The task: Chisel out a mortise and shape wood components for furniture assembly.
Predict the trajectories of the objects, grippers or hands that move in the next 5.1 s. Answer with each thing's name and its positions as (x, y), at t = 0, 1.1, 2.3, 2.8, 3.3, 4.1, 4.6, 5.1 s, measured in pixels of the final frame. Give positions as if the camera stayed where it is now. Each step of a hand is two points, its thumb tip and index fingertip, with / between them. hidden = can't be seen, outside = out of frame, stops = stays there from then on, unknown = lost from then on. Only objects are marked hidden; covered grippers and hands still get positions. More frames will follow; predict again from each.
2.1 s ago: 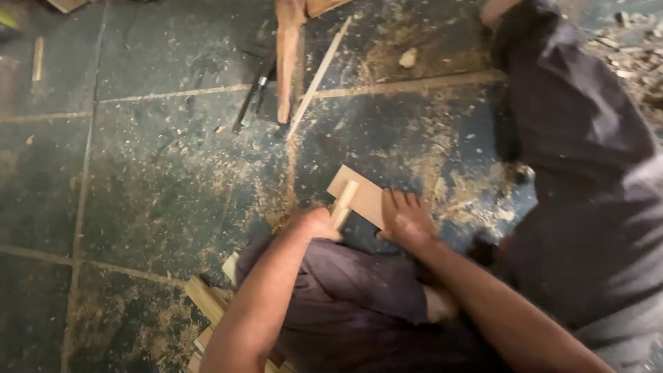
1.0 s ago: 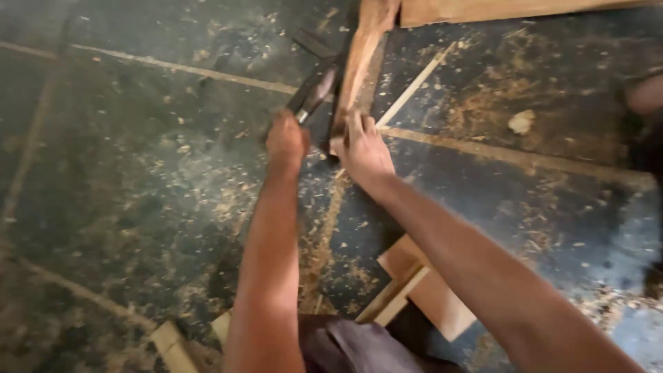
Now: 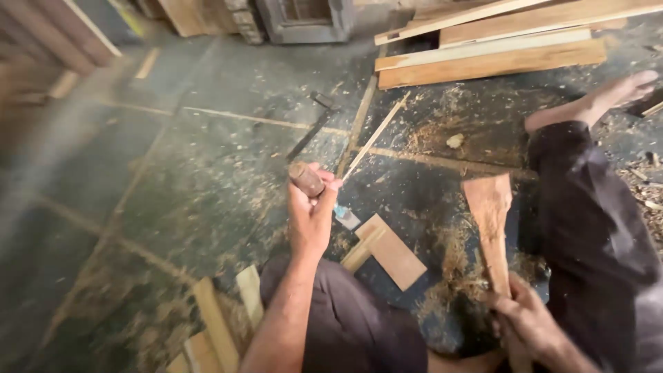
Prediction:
wooden mallet: (494, 243) (510, 276) (532, 155) (425, 180) (472, 174) (511, 139) (445, 174) (626, 127)
wooden-handled chisel: (323, 197) (350, 225) (346, 215) (366, 201) (361, 216) (339, 228) (336, 226) (375, 196)
left hand: (334, 185)/(319, 168) (383, 209)/(374, 213) (379, 200)/(373, 204) (393, 194)/(388, 187) (398, 206)/(390, 206) (373, 212)/(365, 213) (370, 205)/(363, 211) (403, 184)/(394, 181)
right hand: (487, 296)/(490, 278) (514, 310)/(514, 322) (474, 243)/(485, 182) (460, 242)/(465, 185) (475, 256)/(496, 205) (439, 202)/(454, 175) (464, 250)/(494, 175) (564, 178)/(568, 156)

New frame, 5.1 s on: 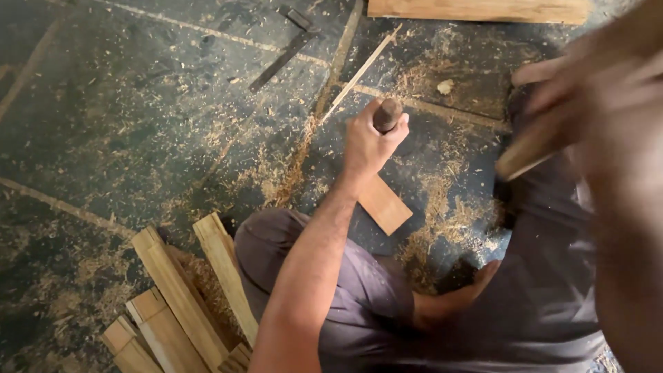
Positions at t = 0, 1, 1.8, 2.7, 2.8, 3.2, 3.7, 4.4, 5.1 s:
wooden mallet: (585, 93) (483, 91) (575, 101) (542, 106) (602, 102) (423, 118) (505, 111) (587, 105) (384, 159)
wooden-handled chisel: (385, 120) (377, 116) (352, 158) (359, 137) (380, 124) (366, 125) (341, 142) (335, 143) (342, 176)
left hand: (405, 116)/(394, 113) (398, 118)/(389, 109) (372, 151)/(358, 157) (379, 131)/(366, 137) (402, 125)/(391, 124) (389, 124)/(383, 118) (366, 135)/(353, 140) (359, 135)/(345, 138) (365, 155)/(355, 156)
right hand: (528, 134)/(534, 115) (487, 163)/(512, 106) (550, 119)/(546, 118) (494, 189)/(524, 152) (540, 151)/(547, 127) (454, 177)/(466, 117) (469, 183)/(494, 135) (505, 152)/(515, 135) (435, 194)/(432, 138)

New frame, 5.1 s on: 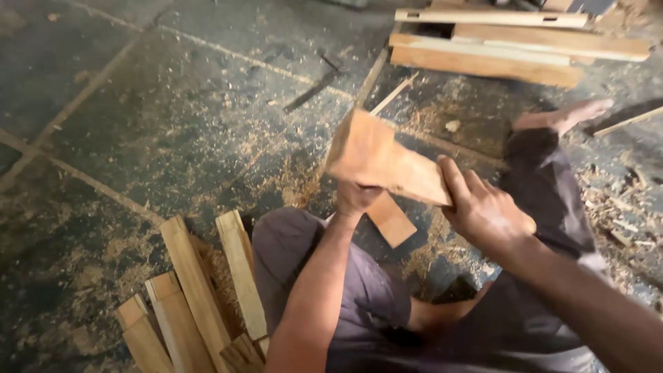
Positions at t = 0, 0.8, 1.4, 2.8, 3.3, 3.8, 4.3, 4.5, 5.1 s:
wooden mallet: (402, 171) (453, 225) (484, 256) (484, 256) (471, 251) (527, 136) (493, 170) (492, 166) (530, 114)
wooden-handled chisel: (363, 189) (342, 174) (443, 224) (423, 209) (420, 137) (428, 138) (388, 158) (379, 161) (372, 163)
left hand: (384, 172)/(375, 172) (359, 168)/(353, 170) (432, 192)/(419, 171) (426, 190)/(413, 176) (445, 136)/(425, 142) (447, 141)/(438, 133) (412, 147)/(398, 156) (398, 151)/(388, 156) (396, 157)/(385, 160)
right hand: (446, 205)/(444, 154) (447, 268)/(458, 243) (432, 245)/(429, 241) (425, 239)/(419, 237) (464, 264)/(476, 246) (507, 164)/(521, 145) (490, 211)/(518, 163) (487, 211)/(518, 160) (489, 161)/(522, 121)

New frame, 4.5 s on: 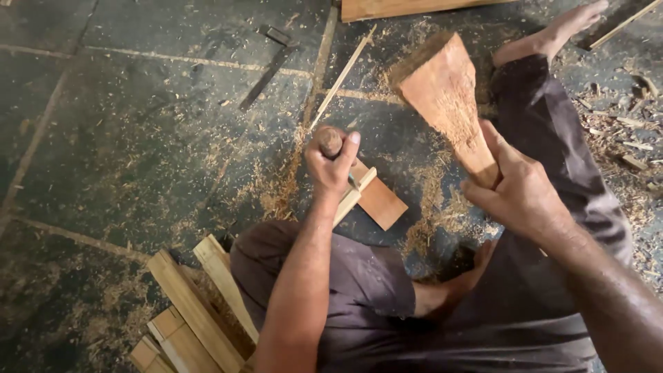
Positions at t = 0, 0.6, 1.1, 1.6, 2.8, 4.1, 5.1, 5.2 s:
wooden mallet: (463, 133) (486, 79) (373, 158) (532, 83) (483, 125) (487, 93) (459, 109) (456, 111)
wooden-handled chisel: (336, 152) (329, 155) (333, 178) (328, 153) (346, 132) (410, 105) (405, 110) (402, 114)
left hand: (354, 136)/(345, 144) (353, 143)/(342, 148) (366, 161)/(346, 146) (350, 143)/(335, 158) (366, 121)/(353, 135) (421, 112)/(406, 104) (413, 117)/(403, 102) (412, 119)/(402, 106)
right hand: (465, 187)/(492, 119) (446, 147)/(479, 87) (406, 180)/(387, 128) (490, 143)/(496, 89) (462, 185)/(478, 150) (474, 106)/(491, 64) (463, 140)/(476, 88) (464, 149)/(476, 94)

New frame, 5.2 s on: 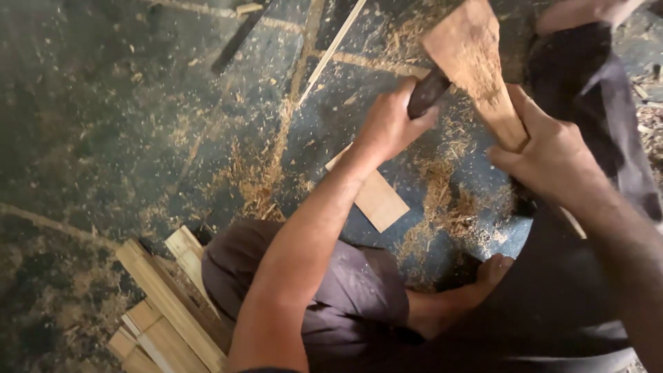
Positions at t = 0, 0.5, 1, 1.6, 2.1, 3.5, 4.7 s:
wooden mallet: (493, 102) (495, 138) (511, 153) (527, 113) (497, 100) (403, 153) (427, 145)
wooden-handled chisel: (423, 98) (333, 152) (328, 140) (338, 138) (330, 142) hidden (305, 133)
left hand: (435, 108)/(424, 87) (358, 144)/(344, 153) (359, 127)/(345, 133) (371, 132)/(357, 127) (361, 131)/(346, 140) (368, 148)/(353, 127) (334, 114)/(325, 121)
right hand: (496, 154)/(525, 81) (483, 213)/(529, 128) (485, 234)/(536, 140) (469, 191)/(531, 97) (471, 189)/(553, 78) (442, 202)/(448, 126) (447, 205)/(471, 132)

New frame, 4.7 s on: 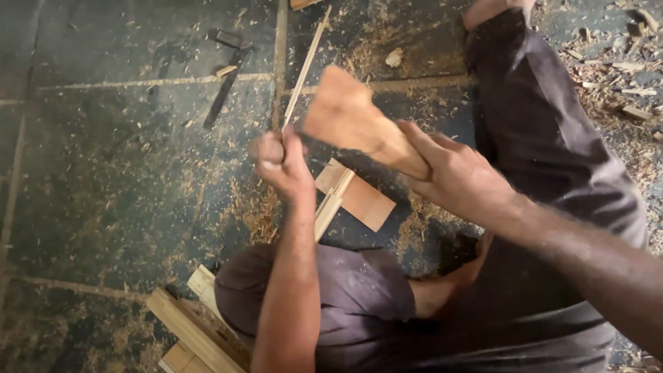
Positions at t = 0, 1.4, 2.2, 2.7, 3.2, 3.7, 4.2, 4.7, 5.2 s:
wooden mallet: (381, 140) (439, 79) (428, 97) (443, 117) (439, 130) stops
wooden-handled chisel: (273, 153) (367, 99) (368, 105) (347, 80) (372, 131) (407, 168) (408, 168) (407, 172) (407, 178)
pale narrow wooden workpiece: (329, 207) (329, 207) (329, 207) (329, 207) (331, 204) (333, 202) (343, 198) (334, 194) (335, 212)
left hand: (293, 132)/(289, 140) (379, 98)/(367, 88) (378, 104)/(368, 96) (364, 86)/(354, 74) (372, 93)/(373, 105) (343, 220)/(318, 191) (351, 221)/(324, 193) (334, 213)/(321, 185) (332, 224)/(329, 206)
right hand: (403, 183)/(404, 117) (442, 104)/(445, 41) (438, 115)/(442, 54) (433, 144)/(450, 95) (373, 200)/(377, 148) (409, 202)/(407, 205) (410, 201)/(414, 211) (410, 208)/(411, 211) (413, 214)/(416, 217)

